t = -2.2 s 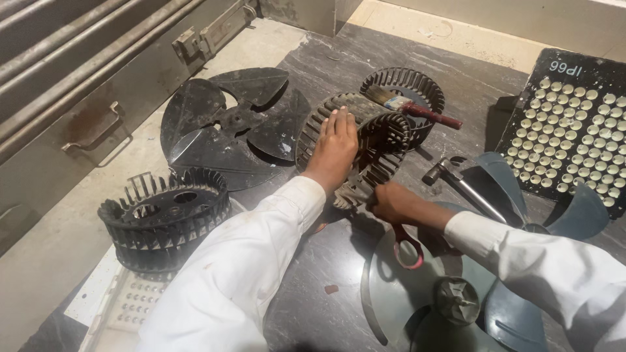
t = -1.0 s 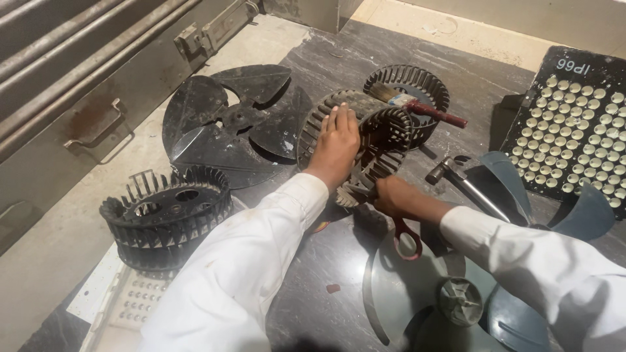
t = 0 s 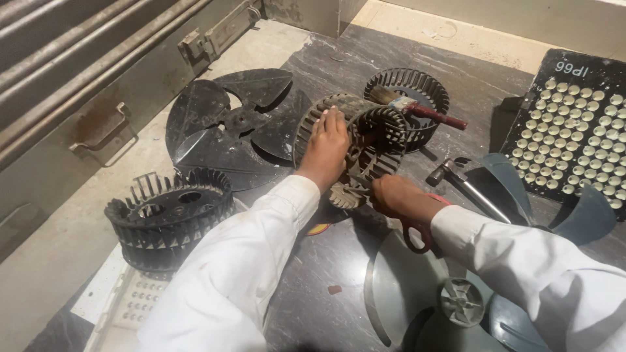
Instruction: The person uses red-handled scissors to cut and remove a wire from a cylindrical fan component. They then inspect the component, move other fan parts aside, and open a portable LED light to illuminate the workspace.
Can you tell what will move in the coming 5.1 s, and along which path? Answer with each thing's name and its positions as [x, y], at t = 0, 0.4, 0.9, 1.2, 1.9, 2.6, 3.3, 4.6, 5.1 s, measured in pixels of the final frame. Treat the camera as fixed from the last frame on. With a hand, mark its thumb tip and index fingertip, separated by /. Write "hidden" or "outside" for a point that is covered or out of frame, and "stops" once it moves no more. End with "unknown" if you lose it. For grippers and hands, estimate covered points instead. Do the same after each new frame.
dusty cylindrical blower wheel: [351, 149] [354, 150] [357, 150] [362, 152] [349, 149] [346, 152] [344, 156] [336, 155] [337, 154]
red-handled scissors: [401, 209] [399, 220] [401, 226] [396, 222] [399, 217] [386, 211] [377, 216] [383, 220] [376, 217]
left hand: [333, 143]/[338, 111] [339, 150]/[344, 115] [343, 145]/[352, 114] [352, 145]/[361, 115] [328, 147]/[337, 114] [321, 154]/[330, 119] [314, 153]/[322, 126] [307, 142]/[309, 120] [309, 146]/[309, 122]
right hand: [376, 197]/[382, 196] [374, 211]/[380, 209] [377, 218]/[379, 213] [374, 211]/[380, 203] [377, 205]/[380, 205] [358, 208]/[367, 197] [346, 199]/[351, 199] [357, 210]/[356, 203] [346, 213]/[353, 203]

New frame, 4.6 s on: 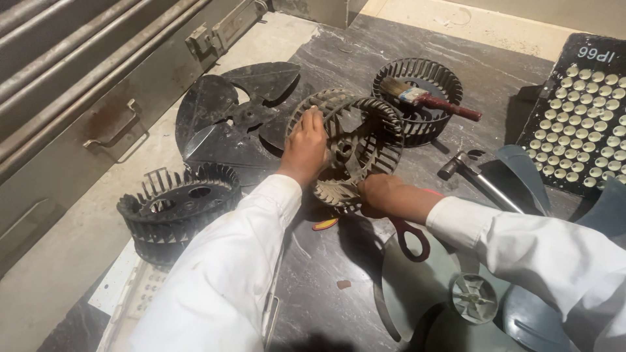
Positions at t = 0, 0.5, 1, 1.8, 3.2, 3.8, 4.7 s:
red-handled scissors: [393, 214] [385, 211] [383, 201] [407, 214] [393, 216] [390, 210] [390, 198]
left hand: [315, 136]/[317, 113] [317, 140]/[317, 116] [321, 138]/[324, 113] [319, 136]/[322, 110] [319, 138]/[321, 113] [320, 137]/[319, 114] [324, 135]/[331, 114]
right hand: [367, 204]/[365, 197] [355, 207]/[362, 197] [354, 205]/[358, 195] [375, 207]/[382, 205] [364, 211]/[366, 206] [358, 208]/[357, 206] [352, 202]/[357, 197]

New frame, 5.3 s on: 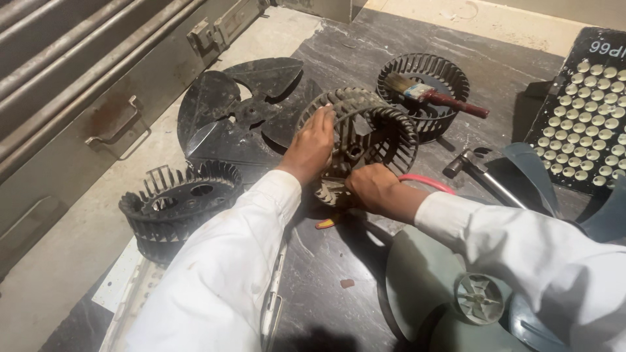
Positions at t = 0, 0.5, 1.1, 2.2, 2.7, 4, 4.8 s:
red-handled scissors: [396, 194] [400, 204] [395, 200] [420, 182] [420, 166] [405, 164] [392, 152]
right hand: [354, 207]/[361, 191] [362, 206]/[363, 201] [363, 198]/[368, 196] [378, 193]/[361, 183] [374, 179]/[358, 170] [364, 180]/[354, 170] [357, 173]/[366, 174]

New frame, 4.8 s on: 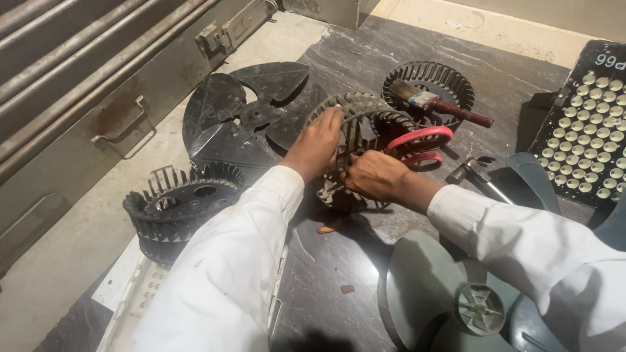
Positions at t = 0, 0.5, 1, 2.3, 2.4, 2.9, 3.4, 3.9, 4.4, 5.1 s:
left hand: [331, 139]/[339, 113] [342, 132]/[350, 116] [330, 135]/[344, 116] [319, 137]/[343, 102] [319, 137]/[347, 105] [323, 139]/[356, 107] [320, 139]/[348, 107] stops
right hand: [360, 178]/[369, 180] [360, 174]/[369, 176] [354, 178]/[364, 177] [348, 166]/[354, 166] [345, 167]/[357, 169] [346, 171]/[349, 169] [352, 173]/[353, 169] [354, 174]/[358, 168] [357, 175]/[361, 171] [359, 175]/[364, 173]

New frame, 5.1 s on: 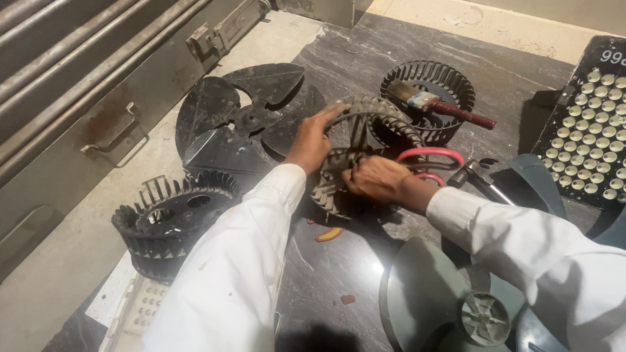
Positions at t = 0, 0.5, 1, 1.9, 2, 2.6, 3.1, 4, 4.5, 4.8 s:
left hand: [323, 138]/[348, 107] [318, 139]/[345, 105] [316, 140]/[337, 104] [326, 135]/[354, 103] [327, 132]/[357, 102] [322, 134]/[345, 103] [323, 134]/[347, 102] [323, 137]/[339, 105] [318, 141]/[335, 107] [315, 142]/[328, 107]
right hand: [358, 178]/[363, 176] [363, 179]/[353, 170] [358, 177]/[354, 171] [359, 175]/[360, 170] [359, 171]/[362, 166] [357, 176]/[357, 171] [354, 170]/[355, 168] [361, 179]/[356, 174] [361, 183]/[356, 178] [358, 183]/[351, 176]

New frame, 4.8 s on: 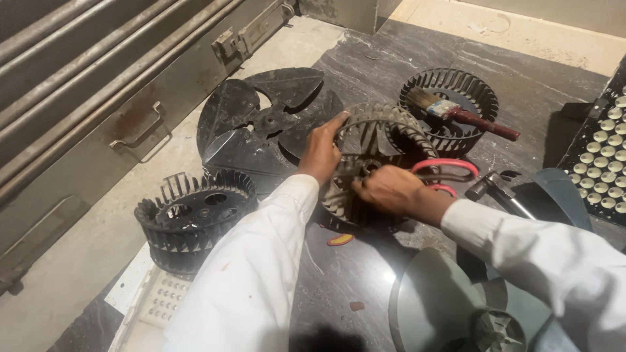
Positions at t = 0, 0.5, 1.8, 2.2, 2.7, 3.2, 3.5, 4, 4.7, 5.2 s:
red-handled scissors: [417, 177] [416, 178] [422, 180] [421, 180] [420, 176] [423, 179] [425, 178] [416, 176] [421, 177] [429, 192]
left hand: [331, 146]/[346, 113] [329, 149]/[341, 114] [338, 143]/[354, 111] [338, 143]/[353, 112] [338, 141]/[355, 110] [343, 140]/[361, 110] [345, 140]/[366, 109] [333, 145]/[348, 111] [339, 143]/[357, 111] [345, 141]/[366, 113]
right hand: [373, 189]/[366, 181] [369, 190]/[362, 182] [375, 189]/[366, 176] [374, 187]/[366, 176] [372, 183]/[371, 176] [376, 184]/[369, 174] [373, 179]/[377, 182] [364, 180]/[373, 185] [373, 181]/[379, 186] [381, 188]/[368, 180]

